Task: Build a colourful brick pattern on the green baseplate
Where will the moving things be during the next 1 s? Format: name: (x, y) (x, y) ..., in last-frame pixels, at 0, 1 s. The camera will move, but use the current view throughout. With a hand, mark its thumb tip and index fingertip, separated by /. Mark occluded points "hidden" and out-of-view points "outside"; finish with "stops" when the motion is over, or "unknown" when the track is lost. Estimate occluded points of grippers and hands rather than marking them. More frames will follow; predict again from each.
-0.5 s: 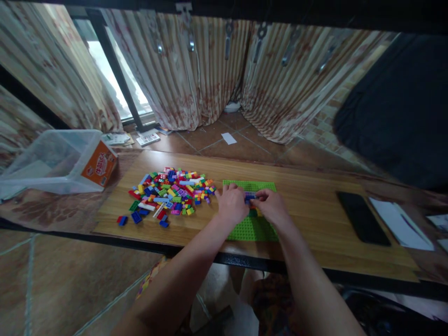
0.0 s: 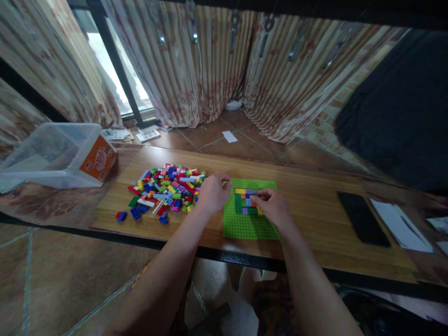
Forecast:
right hand: (251, 197)/(257, 197) (231, 206)/(231, 206)

